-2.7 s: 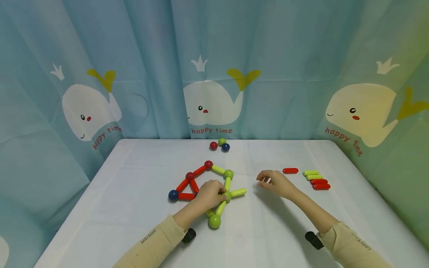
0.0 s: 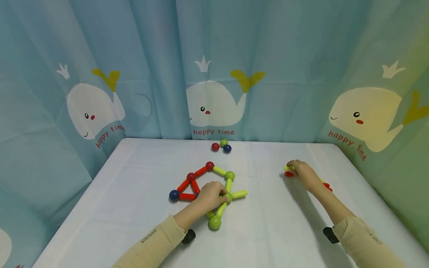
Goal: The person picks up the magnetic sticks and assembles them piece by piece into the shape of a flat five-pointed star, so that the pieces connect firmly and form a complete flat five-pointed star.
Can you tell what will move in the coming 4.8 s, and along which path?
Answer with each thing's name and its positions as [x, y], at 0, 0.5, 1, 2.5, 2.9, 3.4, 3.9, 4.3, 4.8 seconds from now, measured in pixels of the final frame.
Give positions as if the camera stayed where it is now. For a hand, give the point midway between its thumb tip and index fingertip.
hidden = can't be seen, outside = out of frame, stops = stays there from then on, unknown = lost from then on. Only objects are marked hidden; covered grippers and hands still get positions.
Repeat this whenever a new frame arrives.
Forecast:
lime green magnetic stick: [290, 168] [267, 175] [246, 178] [234, 183] stops
left hand: [237, 197] [237, 197] [237, 197] [230, 200] stops
right hand: [298, 169] [276, 177] [254, 179] [242, 181] [241, 164] [239, 148] [233, 141] [230, 141] [230, 144]

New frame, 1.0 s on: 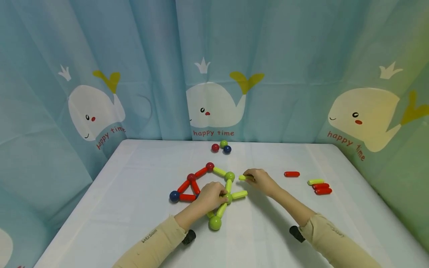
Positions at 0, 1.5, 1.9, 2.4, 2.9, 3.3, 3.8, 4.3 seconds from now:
lime green magnetic stick: [246, 178] [234, 184] stops
left hand: [237, 198] [230, 200] stops
right hand: [254, 179] [241, 182] [241, 165] [239, 148] [232, 142] [229, 142] [229, 145] [230, 138]

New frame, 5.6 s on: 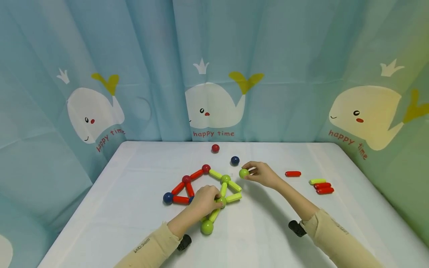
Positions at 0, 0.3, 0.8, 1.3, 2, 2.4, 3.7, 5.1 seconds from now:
partly built magnetic star frame: [200, 196] [201, 196] [202, 196] [202, 196] [202, 196] [202, 196] [213, 198] [213, 197]
lime green magnetic stick: [233, 198] [233, 198] [233, 198] [233, 198] [233, 198] [234, 199] [221, 224] [214, 225]
lime green magnetic stick: [235, 186] [235, 186] [235, 186] [235, 186] [237, 186] [235, 188] [235, 219] [229, 222]
lime green magnetic ball: [244, 173] [247, 182] [245, 194] [245, 195] [245, 193] [245, 195] [233, 236] [222, 238]
left hand: [230, 203] [230, 204] [231, 203] [232, 194] [245, 185] [233, 202] [218, 214] [228, 212]
right hand: [251, 173] [255, 183] [252, 195] [253, 197] [253, 194] [254, 197] [258, 217] [305, 182]

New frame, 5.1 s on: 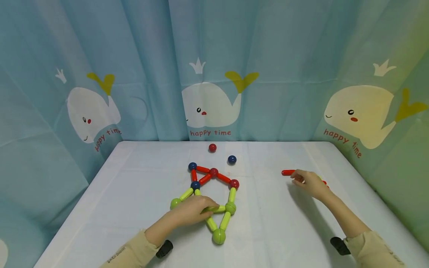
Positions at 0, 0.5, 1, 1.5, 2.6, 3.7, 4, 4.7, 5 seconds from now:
red magnetic stick: [288, 173] [288, 173] [288, 172] [287, 172] [254, 182] [245, 190] stops
left hand: [224, 211] [239, 206] stops
right hand: [300, 181] [298, 170] [294, 175] [294, 173] [261, 183] [255, 189] [270, 186] [314, 176] [318, 178]

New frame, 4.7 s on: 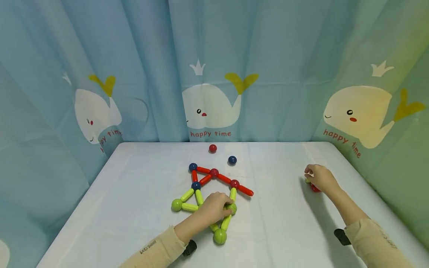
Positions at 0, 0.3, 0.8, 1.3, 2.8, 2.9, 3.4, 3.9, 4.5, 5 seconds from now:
lime green magnetic stick: [309, 180] [309, 180] [310, 179] [307, 172] [263, 188] [261, 190] [250, 200] [244, 205] stops
right hand: [314, 176] [317, 178] [317, 179] [311, 173] [270, 190] [268, 192] [256, 202] [251, 207] [257, 193] [257, 194]

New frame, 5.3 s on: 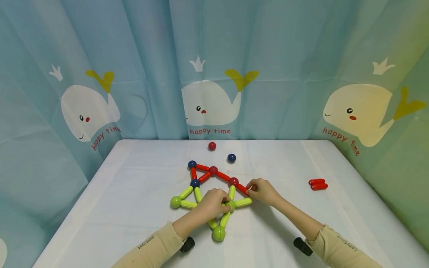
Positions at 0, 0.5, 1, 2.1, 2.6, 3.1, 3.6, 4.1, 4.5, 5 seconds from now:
dark blue magnetic ball: [231, 158] [231, 158] [231, 158] [232, 158] [235, 159] [240, 163] [246, 173] [249, 183] [252, 190] [250, 195]
right hand: [256, 192] [256, 187] [247, 166] [239, 160] [241, 160] [247, 163] [253, 173] [257, 184] [259, 191] [257, 196]

